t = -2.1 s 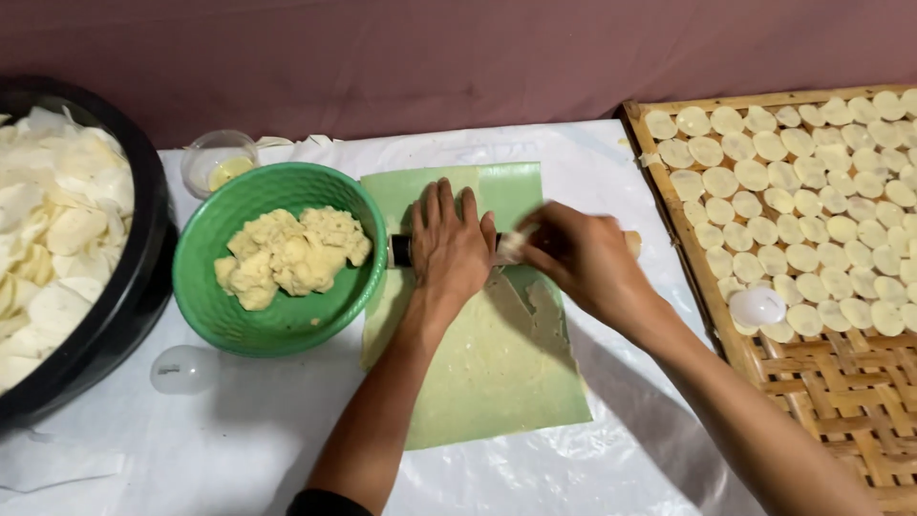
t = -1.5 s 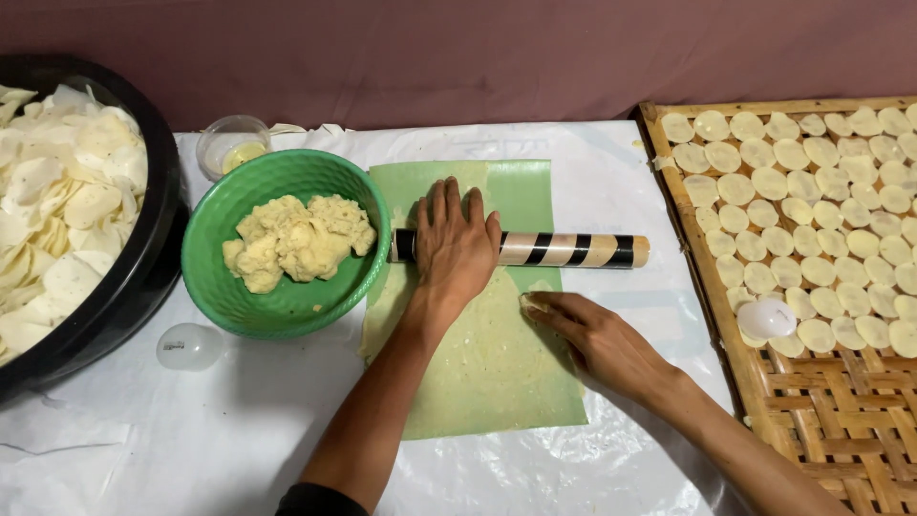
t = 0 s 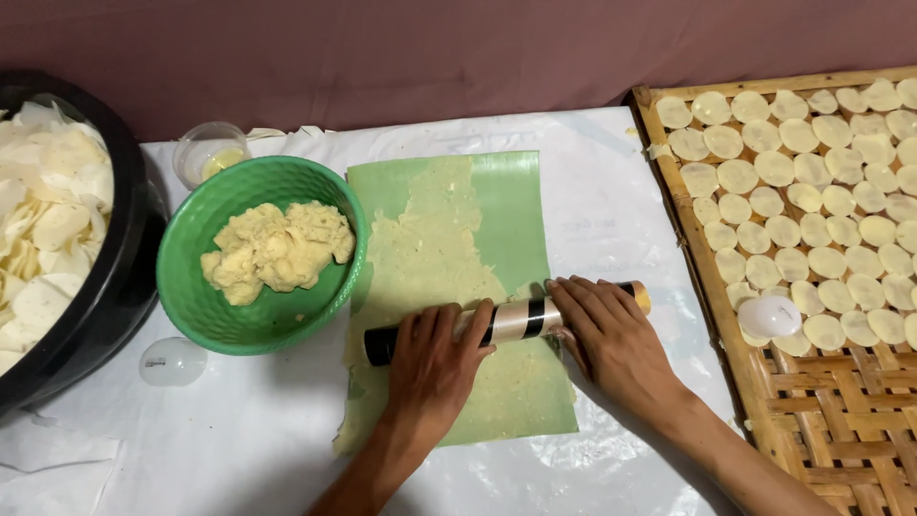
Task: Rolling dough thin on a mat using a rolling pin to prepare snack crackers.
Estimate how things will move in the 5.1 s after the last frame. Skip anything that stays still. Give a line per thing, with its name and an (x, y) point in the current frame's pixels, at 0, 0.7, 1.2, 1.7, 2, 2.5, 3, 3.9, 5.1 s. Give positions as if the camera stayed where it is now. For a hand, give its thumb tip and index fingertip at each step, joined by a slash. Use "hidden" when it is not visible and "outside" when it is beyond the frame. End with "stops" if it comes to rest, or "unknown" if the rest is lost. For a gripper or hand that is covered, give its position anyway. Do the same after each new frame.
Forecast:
black-striped wooden rolling pin: (507, 321) (503, 280) (503, 308) (501, 295) (512, 333) (507, 311) (514, 301) (520, 337) (519, 345)
left hand: (491, 343)/(485, 305) (482, 245)/(457, 196) (501, 318)/(470, 261) (491, 271)/(459, 229) (511, 376)/(486, 310) (514, 301)/(476, 247) (524, 298)/(487, 237) (531, 351)/(506, 289) (532, 370)/(508, 304)
right hand: (554, 330)/(549, 284) (536, 236)/(533, 194) (551, 305)/(551, 246) (539, 260)/(542, 211) (576, 348)/(572, 297) (558, 289)/(560, 238) (605, 378)/(630, 346) (608, 378)/(600, 369) (555, 316)/(572, 327)

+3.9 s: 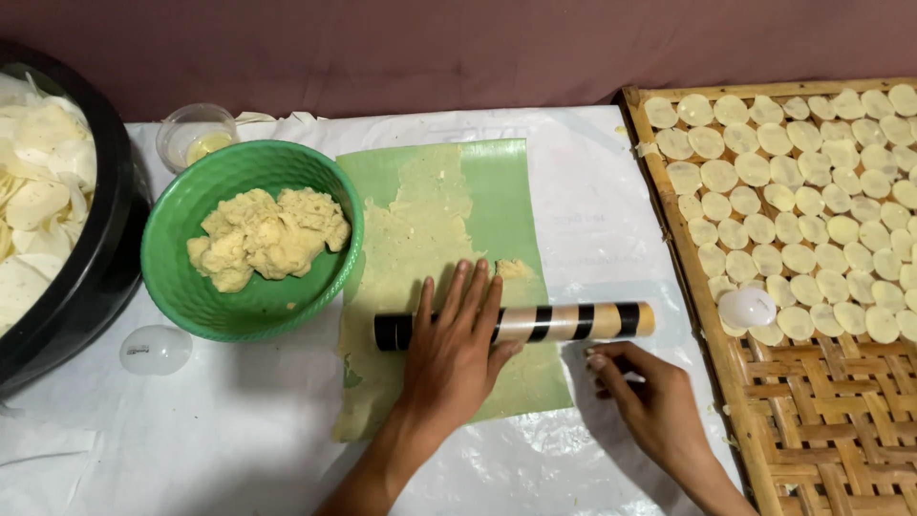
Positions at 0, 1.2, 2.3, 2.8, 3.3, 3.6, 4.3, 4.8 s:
black-striped wooden rolling pin: (513, 325) (510, 334) (503, 281) (494, 216) (503, 256) (513, 327) (496, 339) (490, 285)
green mat with thin dough sheet: (444, 282) (444, 282) (444, 282) (444, 282) (451, 270) (448, 310) (446, 339) (446, 339)
left hand: (522, 340)/(500, 278) (523, 358)/(501, 294) (490, 305)/(483, 266) (493, 209)/(470, 172) (503, 279)/(483, 237) (500, 349)/(485, 307) (493, 359)/(472, 319) (497, 247)/(472, 185)
right hand: (594, 366)/(586, 358) (543, 306)/(560, 318) (536, 298)/(545, 249) (523, 213)/(533, 179) (520, 177)/(534, 153) (530, 208)/(545, 197) (541, 335)/(550, 295) (526, 254)/(529, 210)

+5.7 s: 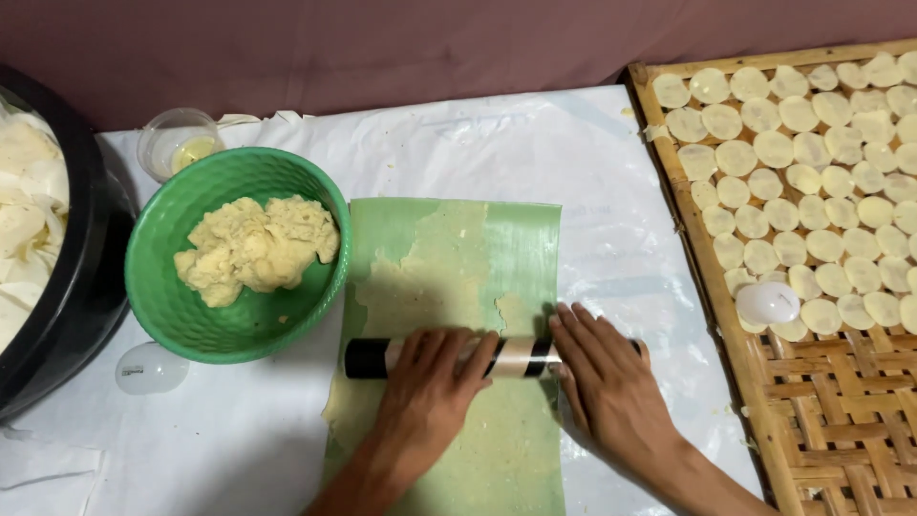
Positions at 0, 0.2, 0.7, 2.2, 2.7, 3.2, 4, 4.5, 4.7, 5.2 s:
black-striped wooden rolling pin: (496, 357) (494, 325) (494, 300) (507, 238) stops
small pinch of dough: hidden hidden hidden hidden hidden hidden (592, 300) (584, 287) (548, 313) (529, 320)
left hand: (489, 373)/(492, 338) (506, 333)/(476, 273) (514, 290)/(480, 224) (478, 215)/(460, 175) (480, 210)/(464, 174) stops
right hand: (556, 371)/(553, 319) (542, 326)/(547, 266) (539, 282)/(551, 221) (319, 233)/(337, 216) (319, 233)/(335, 231) (350, 191)/(378, 162) (584, 311)/(575, 279) (591, 290)/(589, 320) (553, 315)/(542, 288) (530, 322)/(525, 315)

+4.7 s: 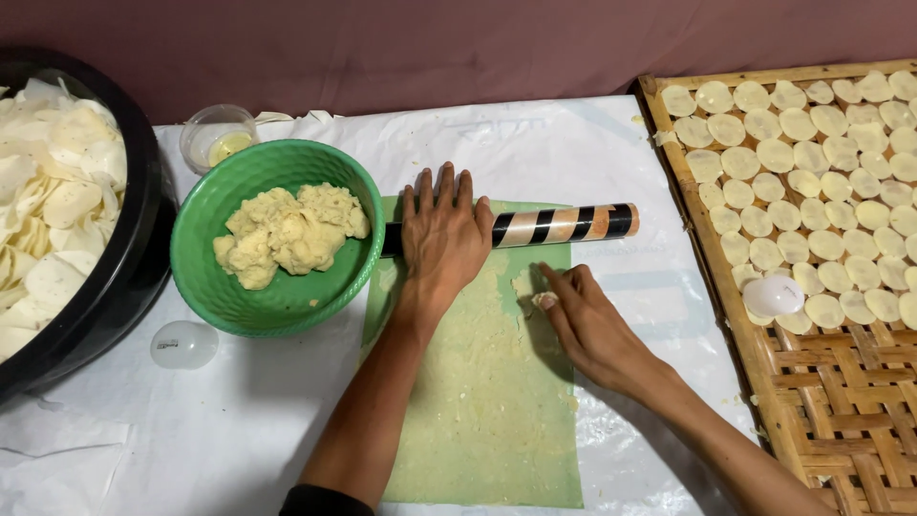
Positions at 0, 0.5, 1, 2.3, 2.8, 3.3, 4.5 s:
black-striped wooden rolling pin: (510, 229) (511, 228) (513, 233) (512, 232) (513, 233) (512, 231) (510, 294)
small pinch of dough: (545, 300) (527, 307) (515, 323) (494, 335) (487, 334) stops
left hand: (485, 201)/(464, 175) (485, 201)/(464, 174) (487, 206)/(466, 176) (486, 203)/(463, 175) (487, 203)/(464, 175) (485, 202)/(463, 174) (491, 338)/(485, 333)
right hand: (549, 299)/(539, 277) (527, 309)/(523, 302) (551, 367)/(511, 321) (502, 346)/(507, 347) (551, 346)/(485, 323) (525, 397)/(490, 315) (541, 390)/(495, 327)

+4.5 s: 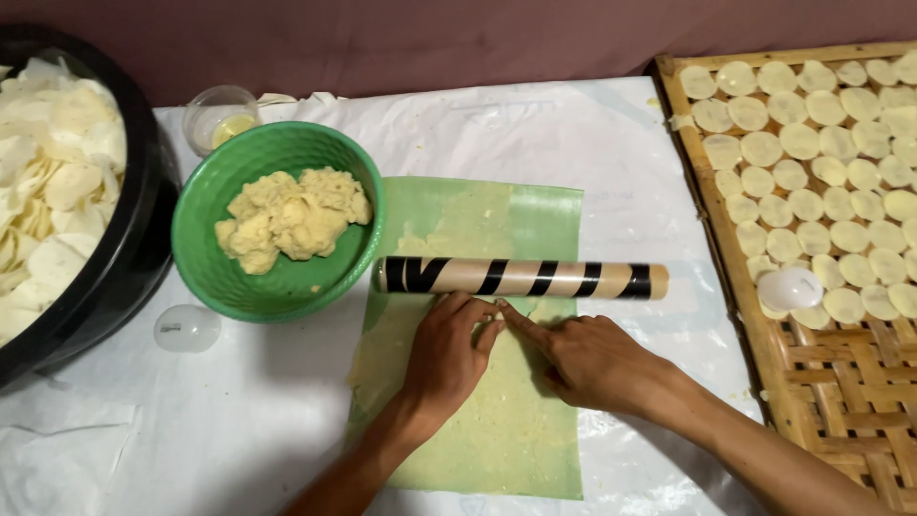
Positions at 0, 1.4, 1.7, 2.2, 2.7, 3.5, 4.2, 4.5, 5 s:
black-striped wooden rolling pin: (521, 278) (526, 239) (525, 241) (532, 243) (525, 305) (512, 299) (520, 340) (519, 298) (524, 291)
left hand: (501, 323)/(495, 317) (505, 256)/(504, 212) (505, 257)/(503, 213) (498, 267)/(507, 225) (491, 328)/(495, 278) (500, 260)/(486, 208) (506, 357)/(478, 288) (515, 260)/(488, 206) (527, 247)/(496, 193)
right hand: (552, 376)/(506, 311) (566, 350)/(518, 315) (546, 354)/(519, 324) (554, 344)/(548, 340) (587, 339)/(589, 293) (554, 263)/(562, 216) (562, 357)/(586, 298) (564, 266)/(580, 215) (566, 252)/(586, 204)

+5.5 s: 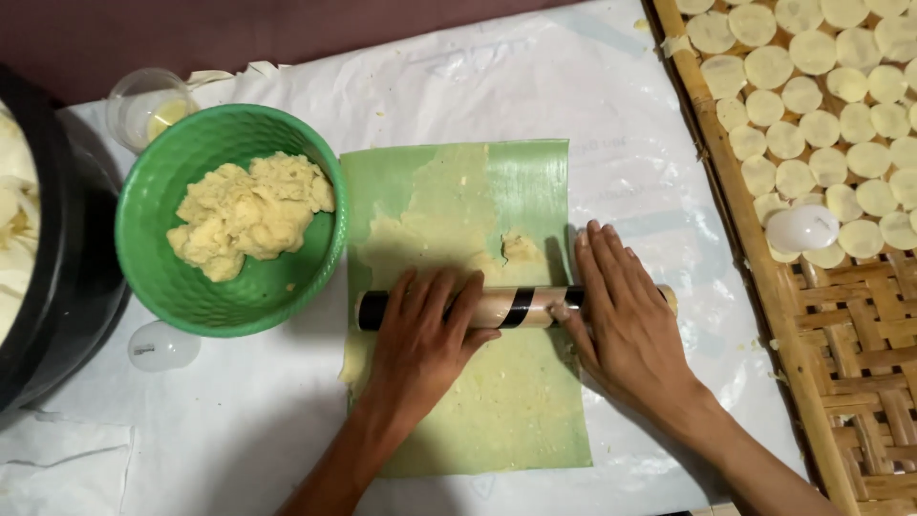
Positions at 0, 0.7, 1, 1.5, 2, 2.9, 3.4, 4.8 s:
black-striped wooden rolling pin: (516, 307) (518, 238) (519, 213) (521, 244) (508, 213) (530, 318) (508, 313) (499, 269)
left hand: (499, 330)/(475, 276) (500, 220)/(479, 181) (497, 165)/(455, 97) (505, 232)/(469, 175) (497, 244)/(460, 191) (514, 365)/(490, 317) (490, 283)/(449, 226) (473, 282)/(477, 247)
right hand: (556, 307)/(580, 236) (547, 202)/(547, 156) (536, 144)/(558, 80) (545, 220)/(559, 157) (555, 87)/(557, 79) (632, 337)/(637, 307) (547, 275)/(545, 218) (536, 285)/(533, 232)

